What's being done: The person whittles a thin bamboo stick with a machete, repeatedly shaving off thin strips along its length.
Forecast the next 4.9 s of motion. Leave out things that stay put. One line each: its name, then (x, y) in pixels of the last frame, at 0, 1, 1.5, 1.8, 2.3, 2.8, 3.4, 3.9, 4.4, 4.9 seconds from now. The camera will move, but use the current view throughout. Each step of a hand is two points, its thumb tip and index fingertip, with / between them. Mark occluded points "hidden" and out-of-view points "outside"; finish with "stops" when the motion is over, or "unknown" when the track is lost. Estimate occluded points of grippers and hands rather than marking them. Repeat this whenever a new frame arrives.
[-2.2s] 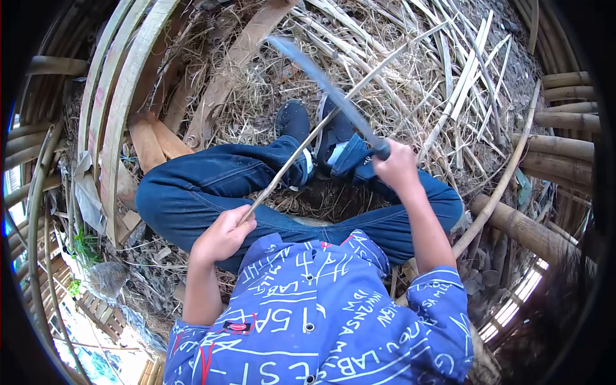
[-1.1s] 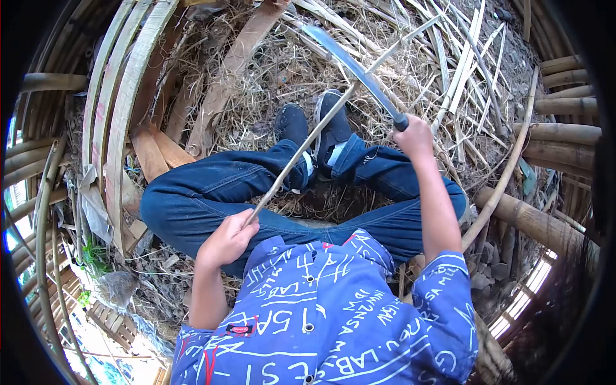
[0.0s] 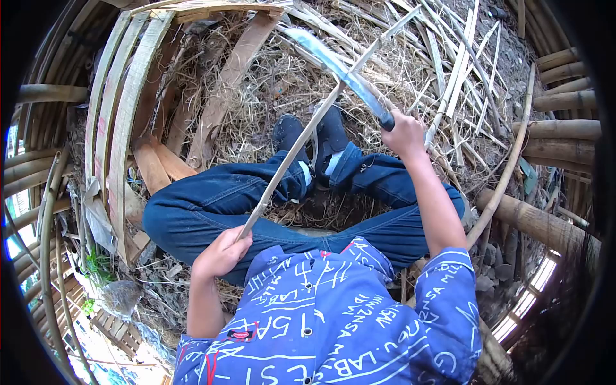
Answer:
machete with dark handle: (352, 82) (414, 87) (354, 135) (288, 142) (262, 165) (334, 102) (284, 135) (338, 97) (362, 77) (353, 82)
thin bamboo stick: (323, 109) (340, 130) (319, 113) (315, 117) (307, 128) (310, 126) (311, 127) (318, 121) (324, 119) (318, 120)
left hand: (252, 238)/(249, 243) (255, 242)/(248, 245) (252, 229)/(256, 236) (259, 230)/(259, 229) (262, 234)/(250, 233) (261, 241)/(248, 237) stops
right hand: (385, 124)/(390, 116) (408, 126)/(408, 131) (357, 194)/(361, 192) (319, 206)/(336, 211) (318, 192)/(327, 183) (374, 138)/(381, 136) (340, 167)/(348, 158) (373, 140)/(377, 136) (394, 120)/(400, 117) (389, 117)/(395, 113)

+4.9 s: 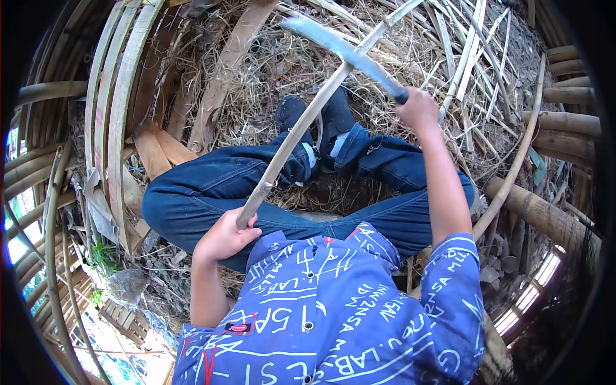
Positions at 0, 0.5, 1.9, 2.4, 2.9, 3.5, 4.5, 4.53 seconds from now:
machete with dark handle: (358, 61) (371, 46) (372, 63) (411, 57) (418, 55) (413, 52) (435, 52) (443, 53)
thin bamboo stick: (321, 99) (327, 95) (328, 97) (336, 99) stops
right hand: (397, 98)/(403, 94) (406, 86)/(409, 83) (412, 97)/(416, 92) (435, 88)/(442, 86) (446, 86)/(450, 84) (442, 88)/(444, 83) (453, 88)/(458, 87) (455, 88)/(461, 86)

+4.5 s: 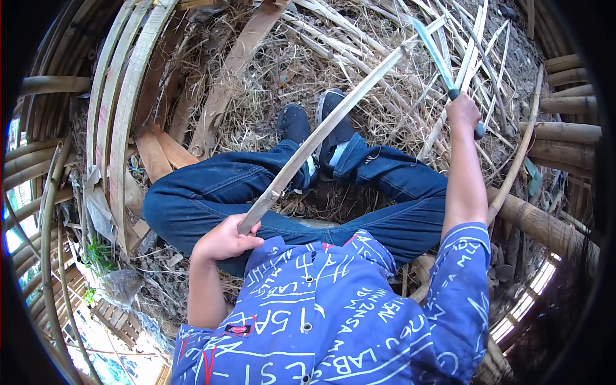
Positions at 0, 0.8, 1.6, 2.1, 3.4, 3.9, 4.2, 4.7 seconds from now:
machete with dark handle: (442, 66) (416, 71) (332, 96) (247, 157) (294, 124) (325, 104) (404, 69) (262, 137)
thin bamboo stick: (337, 114) (338, 112) (329, 109) (328, 113) (324, 120) (324, 126) (328, 121) (327, 115)
left hand: (264, 242)/(253, 231) (266, 240)/(254, 230) (250, 209)/(239, 209) (253, 206)/(242, 205) (253, 210)/(240, 209) (254, 214)/(241, 211) (250, 216)/(239, 214) (251, 211)/(242, 202)
right hand: (453, 101)/(458, 99) (442, 104)/(446, 99) (340, 167)/(348, 174) (304, 201)/(310, 189) (339, 175)/(349, 170) (363, 148)/(372, 145) (414, 109)/(419, 112) (319, 178)/(329, 169)

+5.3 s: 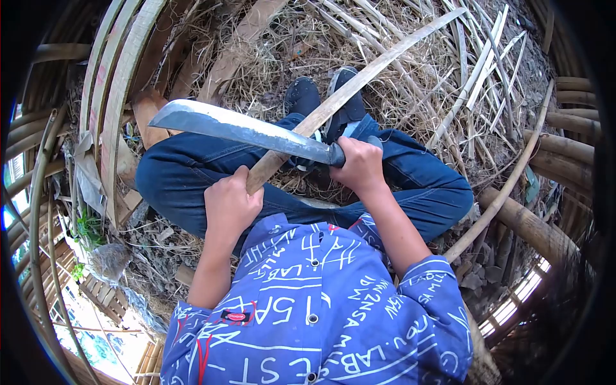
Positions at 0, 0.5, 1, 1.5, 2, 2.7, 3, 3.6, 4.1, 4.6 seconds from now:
machete with dark handle: (265, 136) (269, 135) (273, 134) (383, 71) (332, 70) (319, 80) (373, 51) (387, 43) (403, 39) (430, 41)
thin bamboo stick: (345, 93) (344, 94) (343, 95) (343, 91) (343, 93) (342, 91) (343, 88) (347, 84) (354, 78) (359, 78)
right hand: (332, 156)/(341, 148) (339, 154)/(346, 145) (342, 154)/(351, 146) (403, 123)/(409, 124) (371, 124)/(379, 120) (372, 123)/(381, 117) (395, 97)/(401, 94) (405, 85)/(410, 85) (415, 79)/(422, 80) (441, 78)/(444, 79)

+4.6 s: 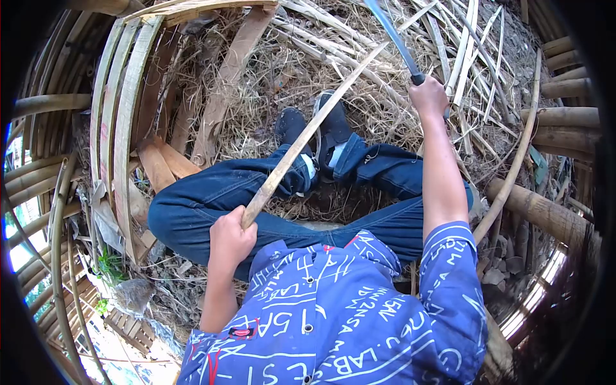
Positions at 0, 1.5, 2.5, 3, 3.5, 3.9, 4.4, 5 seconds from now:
machete with dark handle: (399, 46) (430, 56) (241, 186) (252, 179) (312, 118) (391, 64) (335, 81) (294, 128)
thin bamboo stick: (330, 104) (332, 103) (334, 98) (335, 108) (338, 116) (341, 114) (335, 114) (330, 125)
left hand: (249, 221)/(242, 221) (248, 225)/(243, 225) (254, 216)/(246, 223) (261, 216)/(249, 218) (262, 222)/(247, 221) stops
right hand: (417, 82)/(421, 82) (440, 98)/(443, 97) (300, 200)/(306, 189) (306, 204)/(314, 191) (360, 158)/(370, 153) (414, 106)/(419, 107) (365, 136)/(369, 132) (345, 170)/(354, 163)

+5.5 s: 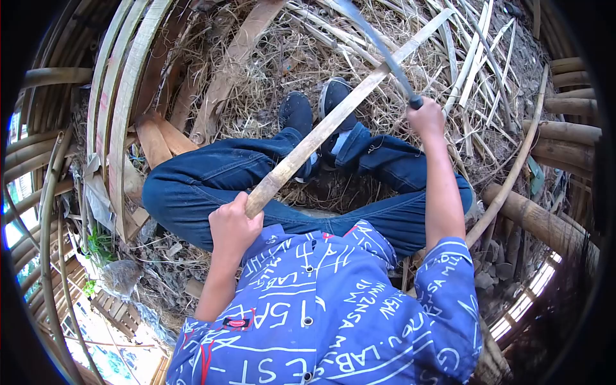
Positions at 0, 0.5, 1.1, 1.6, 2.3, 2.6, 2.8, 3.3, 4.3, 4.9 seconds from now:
machete with dark handle: (388, 58) (393, 64) (259, 146) (333, 91) (414, 52) (383, 74) (318, 94) (248, 154) (284, 124) (311, 104)
thin bamboo stick: (346, 107) (347, 101) (339, 111) (341, 110) (343, 105) (332, 97) (330, 91) (326, 96) stops
left hand: (258, 208)/(246, 206) (257, 205)/(246, 205) (257, 205)/(247, 203) (258, 207)/(246, 205) (258, 208)/(247, 204) (257, 198)/(249, 201) (260, 206)/(245, 201) (255, 193)/(251, 195) (256, 193)/(246, 201) (256, 192)/(247, 198)
right hand: (411, 102)/(415, 103) (401, 106)/(403, 109) (318, 180)/(328, 170) (374, 132)/(382, 128) (420, 102)/(421, 103) (370, 127)/(373, 140) (332, 154)/(340, 159) (284, 190)/(315, 177) (326, 165)/(357, 154) (344, 151)/(371, 150)

